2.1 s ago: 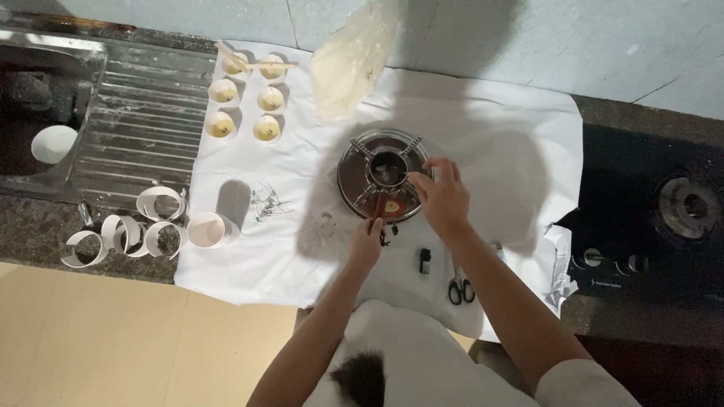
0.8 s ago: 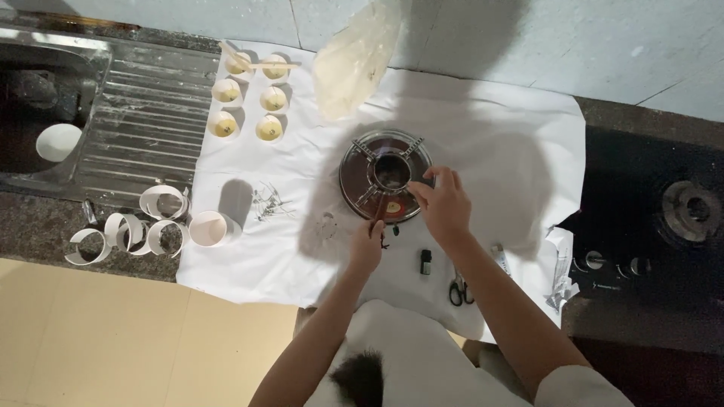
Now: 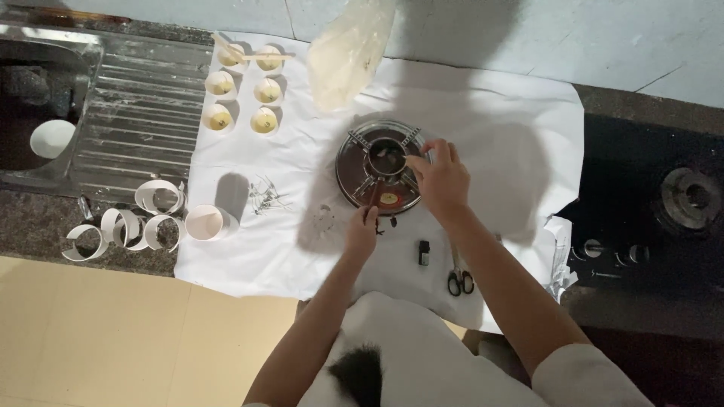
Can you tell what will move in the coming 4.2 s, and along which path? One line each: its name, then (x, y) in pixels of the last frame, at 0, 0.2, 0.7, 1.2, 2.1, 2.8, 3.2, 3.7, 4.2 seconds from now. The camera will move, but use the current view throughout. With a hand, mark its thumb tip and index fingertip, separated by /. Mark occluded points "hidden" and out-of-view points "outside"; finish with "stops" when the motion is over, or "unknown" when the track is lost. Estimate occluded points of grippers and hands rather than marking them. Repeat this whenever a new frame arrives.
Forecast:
small metal pot with wooden handle: (386, 157) (383, 150) (384, 152) (384, 133) (394, 161) (391, 164) stops
long metal spoon: (400, 158) (399, 157) (399, 158) (404, 138) (412, 178) (402, 172) (399, 181) (407, 188) (408, 183)
left hand: (373, 207)/(378, 220) (368, 198)/(373, 210) (366, 198)/(375, 209) (363, 186)/(368, 196) (376, 209)/(381, 224) (370, 210)/(377, 222) (365, 210)/(371, 221) stops
right hand: (410, 162)/(411, 164) (404, 158)/(410, 161) (404, 156)/(411, 161) (414, 142)/(422, 144) (422, 180)/(423, 182) (409, 172)/(414, 174) (405, 188)/(409, 188) (410, 194)/(412, 195) (410, 195)/(414, 195)

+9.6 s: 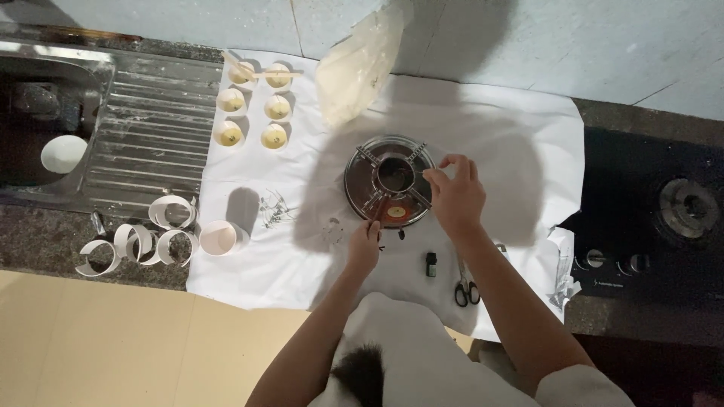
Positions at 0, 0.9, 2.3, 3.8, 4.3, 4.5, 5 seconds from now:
long metal spoon: (417, 173) (417, 176) (408, 214) (419, 191) (421, 196) (426, 200) (439, 195)
right hand: (426, 176)/(427, 178) (425, 178)/(424, 179) (415, 228)/(420, 228) (424, 196)/(427, 194) (428, 202)/(431, 201) (436, 203)/(439, 202) (461, 211)/(462, 215)

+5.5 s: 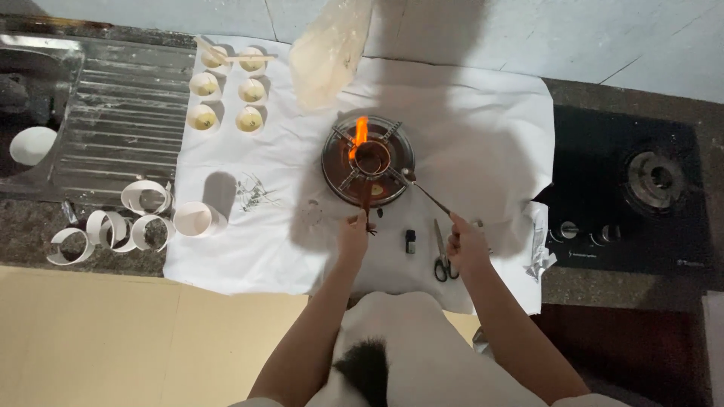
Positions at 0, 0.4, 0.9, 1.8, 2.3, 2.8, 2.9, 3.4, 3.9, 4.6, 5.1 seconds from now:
long metal spoon: (430, 196) (437, 216) (433, 241) (423, 232) stops
left hand: (362, 211)/(361, 219) (355, 226)/(357, 229) (327, 256)/(334, 258) (309, 279)/(320, 282) (300, 283)/(312, 285) (297, 282)/(311, 285) (297, 283)/(311, 287) (294, 289)/(308, 293) (289, 294)/(305, 298) (294, 293)/(309, 298) (298, 289)/(312, 292)
right hand: (452, 214)/(458, 230) (454, 241)/(460, 254) (436, 268)/(438, 274) (435, 260)/(436, 265) (380, 211)/(389, 211) (376, 207)/(384, 213) (373, 205)/(382, 213) (359, 203)/(367, 212) (352, 207)/(355, 217) (365, 218)/(374, 226) (404, 244)/(415, 245)

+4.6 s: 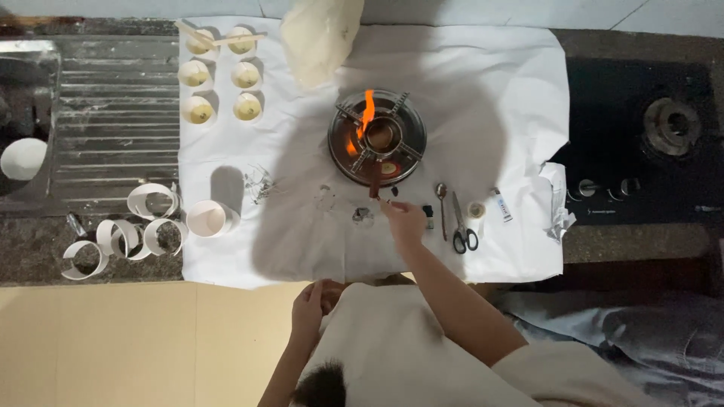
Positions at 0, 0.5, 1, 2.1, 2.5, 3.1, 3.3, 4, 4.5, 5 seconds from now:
small dark glass bottle: (429, 222) (428, 219) (418, 270) (394, 302) (365, 270) (390, 251) (408, 235) (417, 129) (415, 117) (406, 130)
black bottle cap: (428, 210) (425, 208) (422, 268) (410, 299) (434, 230) stops
left hand: (319, 282)/(334, 285) (323, 277)/(336, 278) (417, 281)/(416, 254) (393, 292)/(396, 306) (354, 262)/(373, 279) (394, 259)/(386, 245) (413, 242)/(407, 226) (312, 297)/(320, 297) (301, 339)/(313, 341) (301, 336)/(313, 341)
right hand: (381, 199)/(390, 205) (422, 220)/(432, 219) (415, 279)/(404, 255) (418, 304)/(415, 298) (431, 235)/(432, 229) (420, 221)/(406, 233) (426, 225)/(405, 245) (412, 132)/(412, 125) (407, 119)/(414, 110) (392, 133)/(404, 123)

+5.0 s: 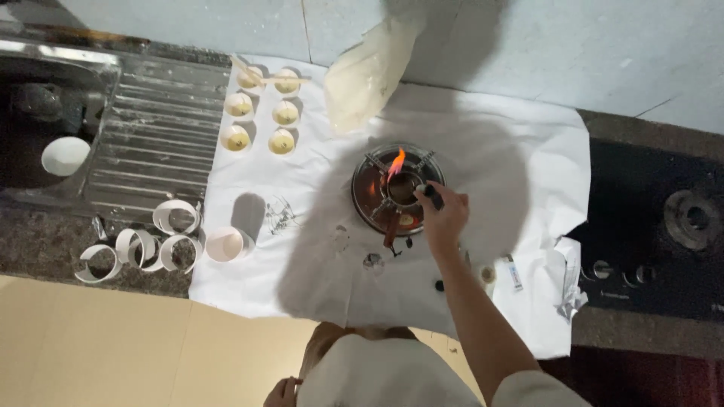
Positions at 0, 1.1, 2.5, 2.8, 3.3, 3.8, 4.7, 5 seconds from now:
small dark glass bottle: (430, 194) (441, 189) (403, 307) (401, 311) (400, 298) (403, 334) (409, 337) (414, 339)
black bottle cap: (440, 285) (440, 285) (440, 285) (436, 289) (418, 302) (420, 339) (428, 340) (430, 332)
left hand: (292, 379)/(303, 386) (291, 377)/(303, 383) (412, 315)/(409, 299) (412, 319)/(410, 304) (403, 307)/(400, 294) (399, 337)/(399, 329) (413, 348)/(405, 345) (421, 348)/(411, 340)
right hand: (416, 194)/(429, 186) (434, 189)/(450, 179) (423, 297)/(423, 293) (436, 295)/(437, 286) (418, 310)/(422, 295) (425, 312)/(427, 325) (424, 340)/(420, 343) (424, 328)/(426, 350)

